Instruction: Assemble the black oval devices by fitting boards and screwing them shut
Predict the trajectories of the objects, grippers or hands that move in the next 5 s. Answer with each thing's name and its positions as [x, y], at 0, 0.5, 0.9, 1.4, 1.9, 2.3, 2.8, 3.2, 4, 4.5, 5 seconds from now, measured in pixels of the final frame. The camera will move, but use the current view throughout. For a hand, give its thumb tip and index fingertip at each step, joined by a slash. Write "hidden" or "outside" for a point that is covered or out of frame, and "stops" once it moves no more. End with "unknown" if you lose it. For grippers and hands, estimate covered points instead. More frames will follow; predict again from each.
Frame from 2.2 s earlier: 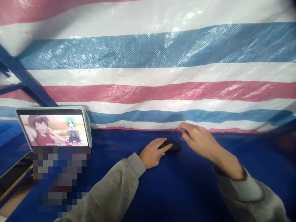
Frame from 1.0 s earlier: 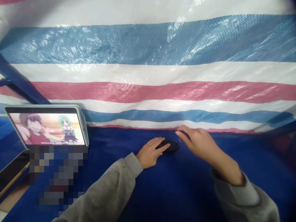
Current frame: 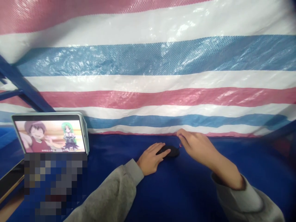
small red and clear screwdriver: [180, 144] [180, 144] [180, 144] [180, 144] [180, 144] [181, 144] [182, 144] [169, 167] [162, 177] stops
right hand: [181, 136]/[178, 137] [176, 136]/[179, 136] [176, 137]/[176, 138] [178, 135]/[178, 138] [180, 135]/[176, 131] [179, 135]/[177, 135] [181, 135]/[179, 138] [177, 167]/[171, 168] [167, 156]/[165, 148] stops

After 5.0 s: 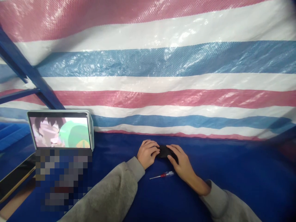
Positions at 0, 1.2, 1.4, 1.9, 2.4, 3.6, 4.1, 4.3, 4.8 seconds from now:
small red and clear screwdriver: [163, 175] [163, 175] [163, 175] [164, 175] [173, 148] [178, 145] [178, 144] [178, 144] hidden
left hand: [159, 150]/[161, 153] [161, 150]/[162, 144] [160, 147]/[161, 140] [166, 159]/[166, 144] [165, 156]/[167, 146] [167, 158]/[169, 146] stops
right hand: [169, 155]/[167, 146] [170, 155]/[168, 144] [169, 153]/[169, 146] [172, 172]/[169, 169] [176, 146]/[175, 148] [181, 140]/[171, 137] [182, 139]/[173, 135] [182, 138]/[172, 134] [180, 138]/[171, 133]

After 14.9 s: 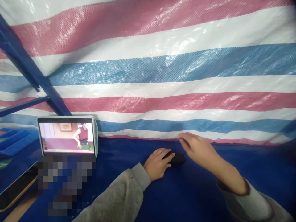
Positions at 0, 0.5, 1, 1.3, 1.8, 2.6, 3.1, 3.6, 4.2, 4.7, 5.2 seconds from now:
small red and clear screwdriver: hidden hidden hidden hidden hidden [183, 158] [171, 183] stops
black oval mouse body: [175, 158] [175, 157] [174, 157] [174, 158] [174, 158] [171, 158] [169, 156] [171, 159] stops
left hand: [171, 165]/[176, 155] [171, 165]/[176, 155] [171, 165]/[176, 155] [171, 164]/[176, 155] [171, 165]/[176, 155] [168, 166]/[174, 153] [167, 158]/[167, 150] [165, 153]/[167, 151] [168, 170]/[169, 149] [167, 170]/[169, 150] [169, 170]/[168, 147]
right hand: [184, 139]/[179, 141] [185, 143]/[177, 141] [185, 141]/[178, 139] [187, 142]/[180, 140] [184, 140]/[178, 137] [184, 152]/[176, 149] [187, 181]/[173, 179] [172, 164]/[170, 151] [173, 166]/[171, 153] [172, 166]/[171, 154] [176, 158]/[173, 148]

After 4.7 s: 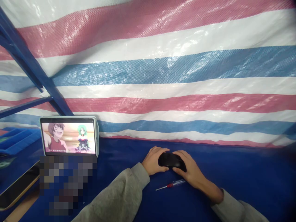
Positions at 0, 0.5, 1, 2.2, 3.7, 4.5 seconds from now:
black oval mouse top shell: hidden [172, 155] [169, 150] [171, 149] [169, 146] [169, 146]
brown and green circuit board: hidden hidden [169, 161] [172, 162] [172, 156] [172, 153]
left hand: [168, 171]/[170, 151] [170, 171]/[169, 148] [163, 153]/[163, 142] [168, 164]/[167, 156] [169, 161]/[170, 151] [165, 157]/[171, 151]
right hand: [173, 167]/[172, 155] [177, 159]/[174, 149] [180, 154]/[177, 146] [183, 155]/[179, 153] [176, 161]/[175, 151] [178, 159]/[177, 149]

